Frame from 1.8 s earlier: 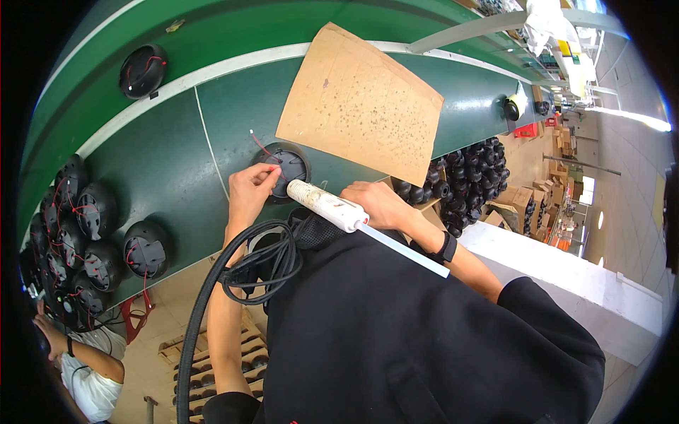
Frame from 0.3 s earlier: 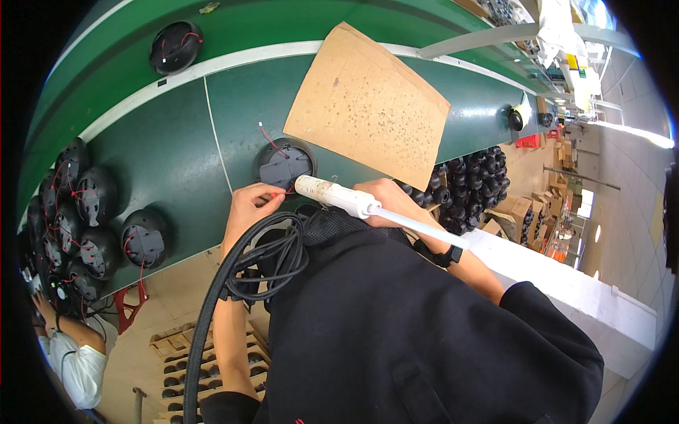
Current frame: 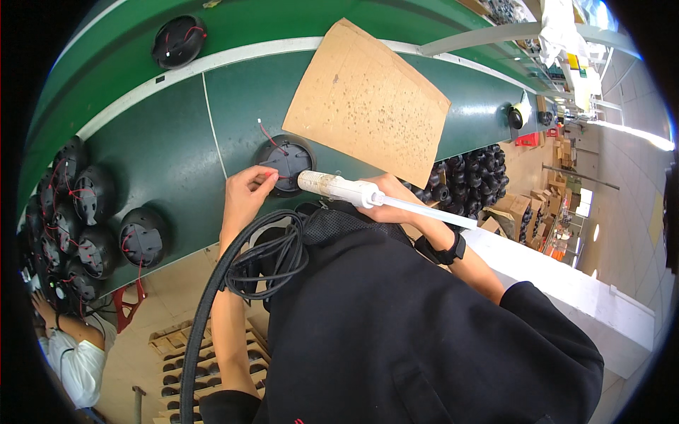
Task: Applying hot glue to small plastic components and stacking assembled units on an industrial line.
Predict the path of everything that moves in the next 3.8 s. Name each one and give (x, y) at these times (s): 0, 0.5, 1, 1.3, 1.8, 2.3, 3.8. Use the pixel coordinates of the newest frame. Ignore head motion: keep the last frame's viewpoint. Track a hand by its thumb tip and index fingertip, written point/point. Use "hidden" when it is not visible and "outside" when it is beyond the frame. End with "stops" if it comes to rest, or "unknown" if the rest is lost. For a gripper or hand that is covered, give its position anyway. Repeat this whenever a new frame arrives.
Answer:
white hot glue gun: (344, 189) (338, 179) (422, 156) (430, 168) (417, 171) (375, 170) (315, 204)
black round housing with red wires: (285, 165) (284, 165) (306, 138) (341, 114) stops
black round housing with red wires: (178, 42) (178, 42) (178, 42) (178, 42) (208, 30) (279, 165) (285, 170)
left hand: (274, 176)/(274, 173) (273, 185)/(263, 160) (300, 176)/(281, 115) (325, 137)/(323, 88) (215, 50)/(194, 12) (283, 197)/(270, 153) (267, 148)/(266, 149)
right hand: (359, 204)/(360, 199) (353, 198)/(358, 193) (412, 178)/(410, 160) (420, 188)/(411, 185) (405, 205)/(404, 187) (379, 197)/(370, 182) (335, 213)/(329, 197)

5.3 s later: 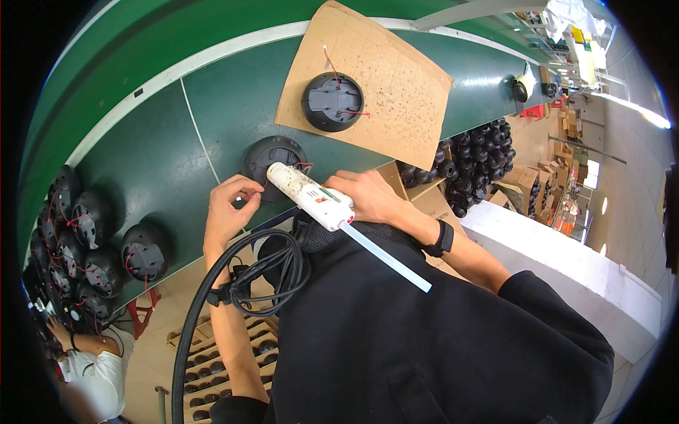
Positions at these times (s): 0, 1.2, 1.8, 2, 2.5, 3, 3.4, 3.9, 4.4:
white hot glue gun: (314, 197) (312, 200) (327, 201) (333, 209) (337, 211) (334, 202) (335, 202) (341, 190) (339, 187)
left hand: (256, 195)/(259, 190) (247, 162)/(248, 155) (239, 155)/(243, 149) (282, 126)/(280, 127) (305, 157)/(303, 156) (304, 151)/(303, 149) (303, 151)/(301, 147) (274, 168)/(272, 162) (289, 207)/(290, 196)
right hand: (334, 209)/(329, 189) (338, 211)/(328, 192) (347, 215)/(340, 194) (354, 223)/(347, 201) (357, 225)/(351, 204) (357, 218)/(350, 200) (356, 218)/(351, 202) (360, 208)/(355, 200) (355, 206)/(348, 192)

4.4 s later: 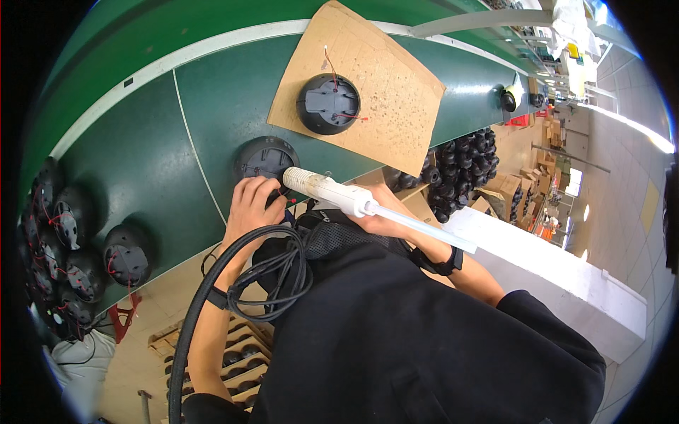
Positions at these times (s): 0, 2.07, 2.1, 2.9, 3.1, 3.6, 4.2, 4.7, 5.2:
white hot glue gun: (331, 192) (377, 107) (377, 107) (401, 108) stops
black round housing with red wires: (328, 104) (328, 104) (328, 104) (317, 102) (315, 86) (295, 217) outside hidden hidden
black round housing with red wires: (266, 167) (270, 175) (268, 177) (274, 333) (286, 357) (277, 398) outside hidden hidden
left hand: (279, 211)/(282, 199) (278, 208)/(233, 156) (279, 207)/(231, 160) (291, 314)/(253, 345) (298, 337)/(271, 362) (284, 378)/(266, 400) outside unknown
right hand: (347, 211)/(340, 197) (381, 128)/(388, 109) (376, 129)/(383, 109) (321, 118)/(326, 66) (317, 101)/(324, 55) (315, 231)/(302, 163) outside unknown

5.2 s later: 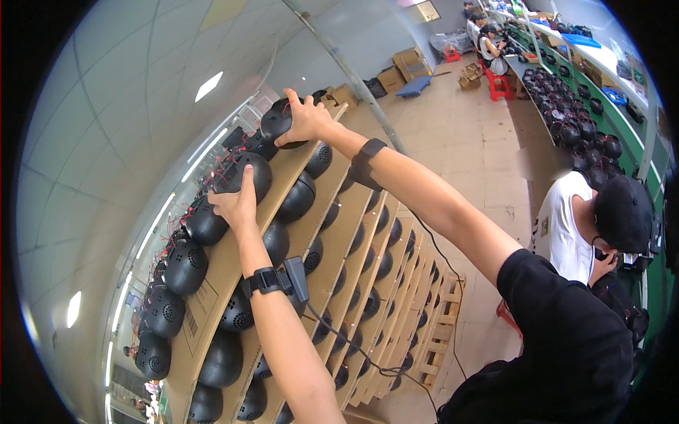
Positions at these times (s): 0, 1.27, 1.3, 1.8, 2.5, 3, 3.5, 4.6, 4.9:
left hand: (251, 166)/(207, 195) (423, 362)/(422, 354) (423, 373)/(424, 364) (396, 415)/(399, 412) (431, 402)/(430, 403) outside unknown
right hand: (278, 147)/(289, 89) (431, 345)/(427, 342) (441, 352)/(439, 349) (526, 405)/(525, 406) outside unknown

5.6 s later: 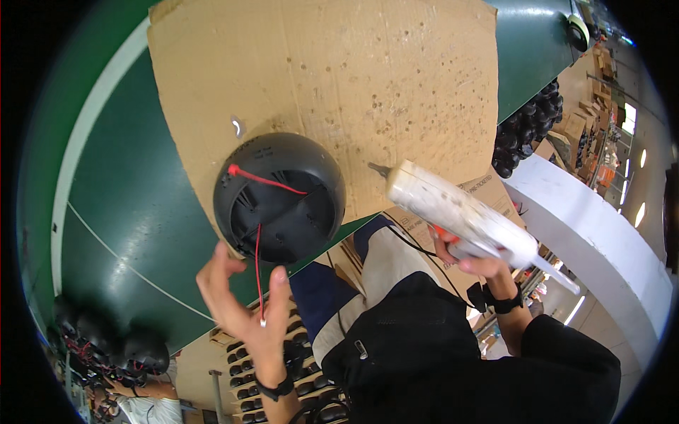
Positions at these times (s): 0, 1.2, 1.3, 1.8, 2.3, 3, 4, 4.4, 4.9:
white hot glue gun: (467, 217) (353, 293) (351, 295) (364, 295) (358, 289) (407, 288) (399, 288) (403, 288) (404, 294)
black round housing with red wires: (279, 198) (285, 196) (283, 198) (281, 198) (271, 201) (278, 199) (283, 214) (273, 201) (263, 208)
left hand: (274, 269)/(220, 244) (226, 167)/(224, 167) (223, 167)/(221, 167) (207, 179)/(207, 178) (241, 324)/(218, 284) (238, 196)/(240, 179) (274, 166)/(271, 155) (237, 241)/(237, 227) (211, 253)/(208, 194)
right hand: (454, 262)/(436, 228) (385, 306)/(386, 284) (383, 305)/(384, 284) (389, 305)/(394, 287) (389, 300)/(391, 283) (422, 310)/(421, 279) (420, 310)/(423, 286) (424, 309)/(428, 286) (430, 314)/(431, 289)

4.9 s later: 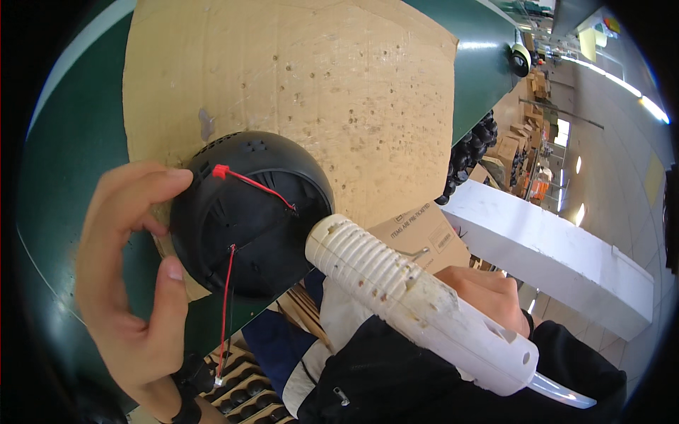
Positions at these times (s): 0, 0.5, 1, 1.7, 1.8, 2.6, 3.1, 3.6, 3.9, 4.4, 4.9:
white hot glue gun: (422, 304) (538, 339) (418, 90) (396, 100) stops
black round housing with red wires: (251, 215) (255, 227) (211, 342) hidden hidden hidden hidden hidden hidden hidden hidden
left hand: (176, 278)/(181, 189) (276, 281)/(196, 181) (261, 347)/(141, 321) unknown
right hand: (437, 326)/(434, 300) (489, 311)/(474, 284) (389, 120)/(405, 87) (337, 78)/(350, 47) (310, 95)/(317, 65) (318, 149)/(320, 139) (329, 194)/(331, 174) (372, 163)/(402, 126) (359, 156)/(395, 105) (356, 159)/(385, 107) (354, 140)/(366, 78)

